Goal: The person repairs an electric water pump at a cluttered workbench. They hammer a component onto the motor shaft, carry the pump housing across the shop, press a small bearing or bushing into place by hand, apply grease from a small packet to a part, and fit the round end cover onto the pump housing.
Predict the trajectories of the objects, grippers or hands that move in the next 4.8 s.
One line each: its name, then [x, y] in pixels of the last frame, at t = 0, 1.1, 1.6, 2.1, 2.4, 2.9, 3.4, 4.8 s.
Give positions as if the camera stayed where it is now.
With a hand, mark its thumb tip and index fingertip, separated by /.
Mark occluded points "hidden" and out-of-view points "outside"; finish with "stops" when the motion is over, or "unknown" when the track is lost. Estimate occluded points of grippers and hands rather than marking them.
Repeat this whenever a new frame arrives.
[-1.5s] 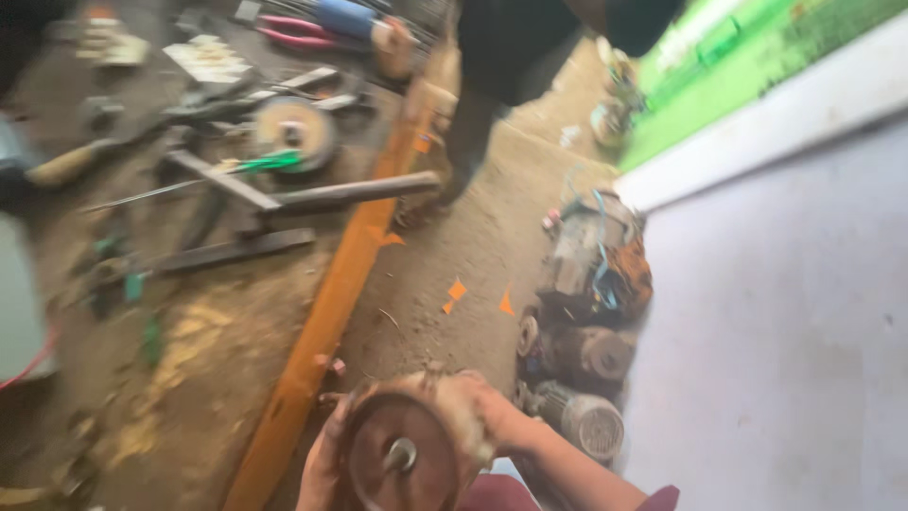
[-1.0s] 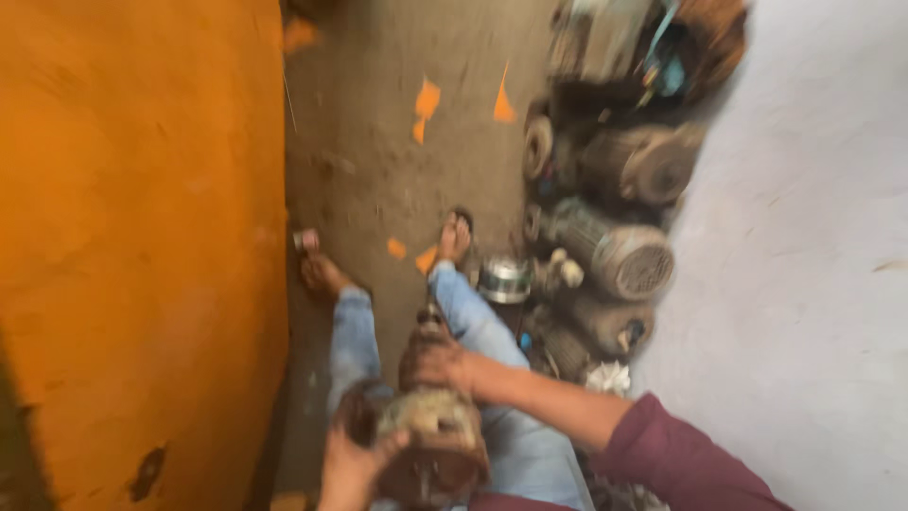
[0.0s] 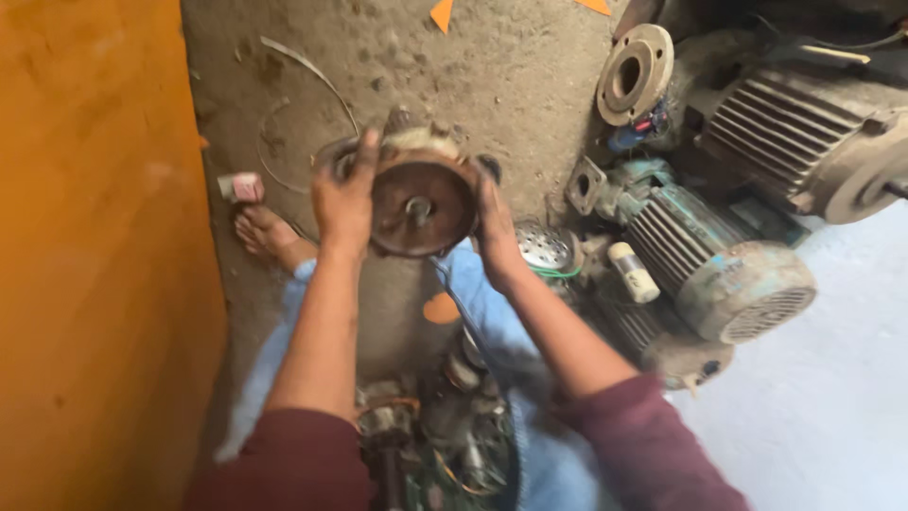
motor rotor with shaft and round rusty end cover: [417, 187] [427, 270] [421, 234] [399, 232] [394, 167] [381, 154] [386, 212] [505, 495]
left hand: [375, 107]/[367, 114] [376, 256]/[378, 232] [375, 218]/[378, 187] [341, 213]/[351, 189] [337, 96]/[332, 95] [306, 118]/[337, 98] [299, 170]/[323, 142] outside/[379, 437]
right hand: [497, 147]/[460, 147] [516, 234]/[481, 205] [487, 193]/[472, 159] [456, 206]/[451, 165] [463, 113]/[435, 116] [451, 107]/[445, 83] [453, 158]/[439, 130] [589, 472]/[561, 413]

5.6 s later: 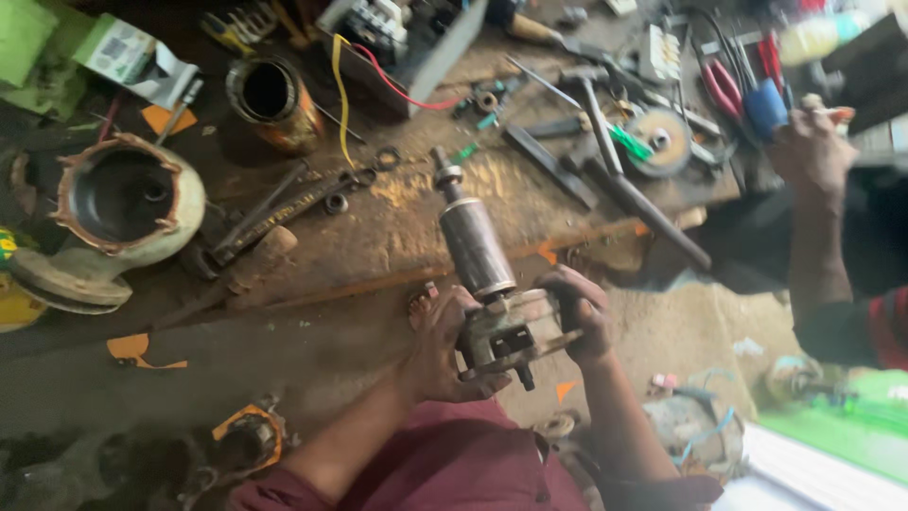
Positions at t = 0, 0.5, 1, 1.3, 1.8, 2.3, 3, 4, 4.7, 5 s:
motor rotor with shaft and round rusty end cover: [495, 295] [449, 219] [450, 192] [449, 188] [437, 203] [454, 196] [462, 198] [448, 193] stops
left hand: [507, 380]/[489, 306] [485, 270]/[445, 228] [517, 201]/[462, 180] [466, 170]/[456, 185] [453, 164]/[431, 178] [434, 228]/[416, 207] [457, 193]/[449, 174] [381, 288]/[367, 281] [387, 466]/[368, 462] outside
right hand: [580, 310]/[541, 289] [503, 187]/[481, 202] [532, 143]/[507, 150] [585, 216]/[573, 208] [578, 262]/[571, 254] [565, 260]/[562, 252] [556, 278]/[556, 267] [647, 137]/[645, 137] [456, 259]/[449, 255] [353, 263]/[346, 252]

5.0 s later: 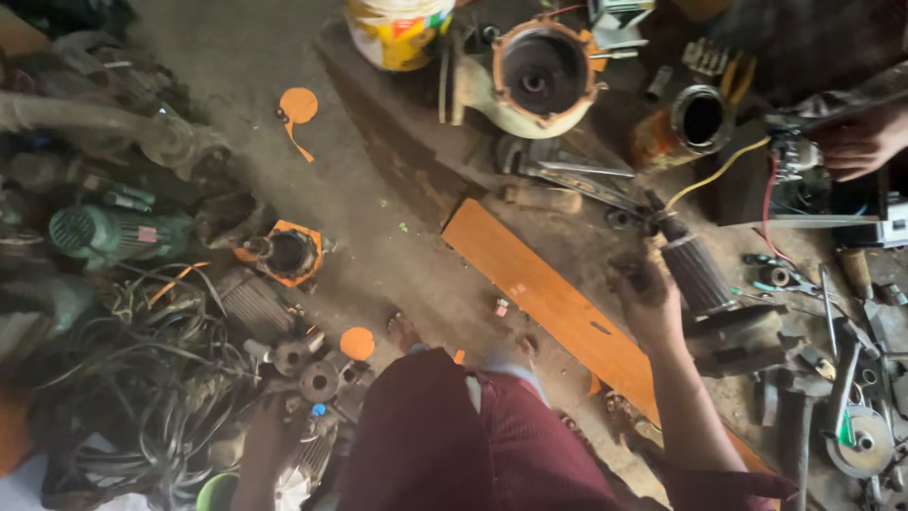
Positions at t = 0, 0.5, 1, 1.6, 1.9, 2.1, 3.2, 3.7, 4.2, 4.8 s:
left hand: [311, 408]/[297, 390] [272, 250]/[264, 238] [184, 200]/[180, 189] outside outside outside outside unknown
right hand: [607, 276]/[610, 264] [455, 124]/[456, 101] outside outside outside outside outside outside outside outside

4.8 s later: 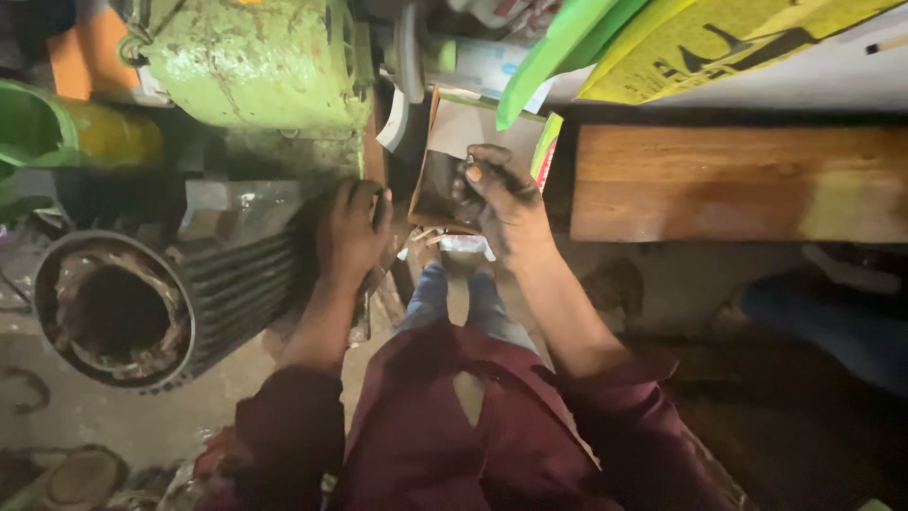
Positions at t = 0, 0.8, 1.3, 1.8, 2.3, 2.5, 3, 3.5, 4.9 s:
right hand: [474, 175]/[474, 153] [425, 124]/[430, 114] [422, 115]/[429, 103] [421, 113]/[426, 100] stops

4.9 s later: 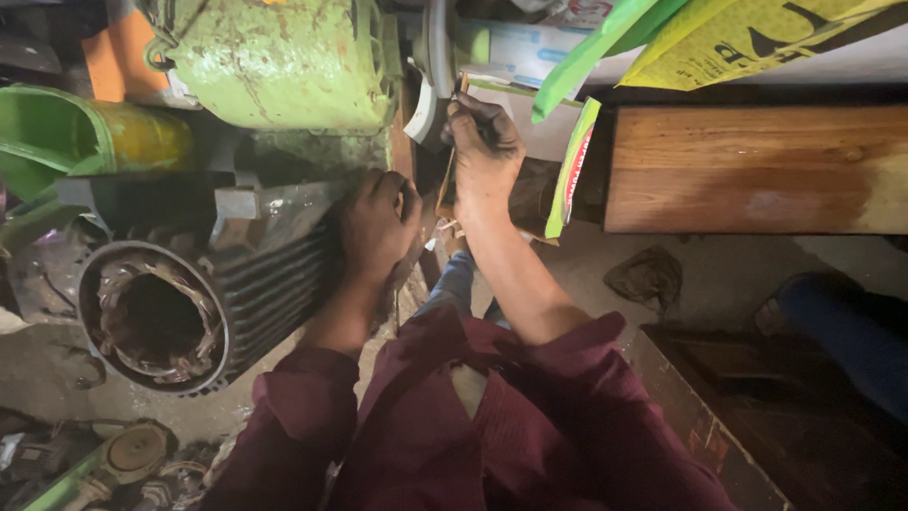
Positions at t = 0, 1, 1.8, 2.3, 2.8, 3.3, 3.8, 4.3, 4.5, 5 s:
small metal shaft key: [455, 95] [499, 258] [494, 273] [498, 260] [489, 234] [492, 197] [476, 93] [463, 87] stops
left hand: [409, 186]/[403, 187] [478, 269]/[480, 243] [476, 274]/[481, 254] [479, 268]/[476, 247] [476, 247]/[470, 226] [453, 202]/[443, 192] [421, 181]/[413, 177] stops
right hand: [455, 110]/[459, 96] [508, 273]/[522, 257] [506, 286]/[518, 257] [505, 271]/[517, 253] [495, 247]/[502, 230] [499, 212]/[502, 201] [473, 97]/[479, 83] [462, 82]/[470, 64] stops

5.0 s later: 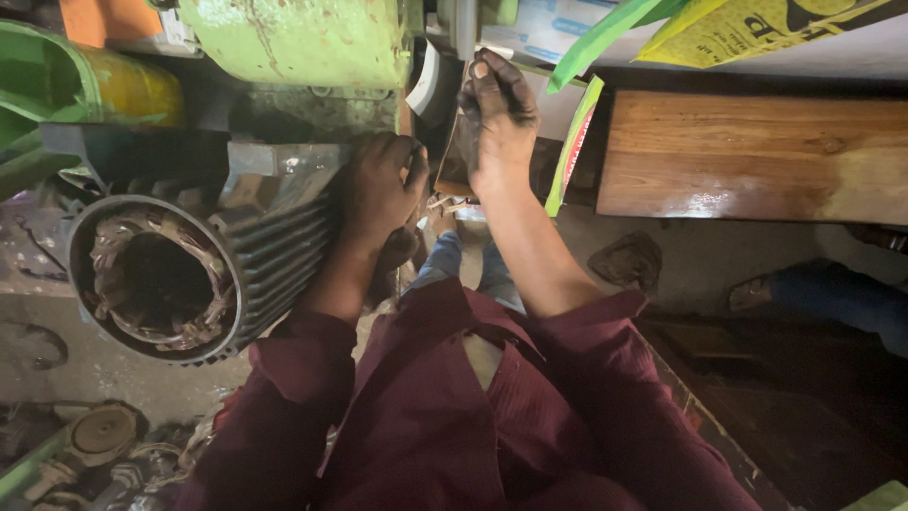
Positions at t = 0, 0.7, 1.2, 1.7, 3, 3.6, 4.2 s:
right hand: [474, 51]/[482, 33] [477, 53]/[481, 36] [475, 52]/[481, 35] [481, 51]/[482, 35] [482, 47]/[486, 31] [484, 49]/[487, 35] [512, 127]/[510, 109]

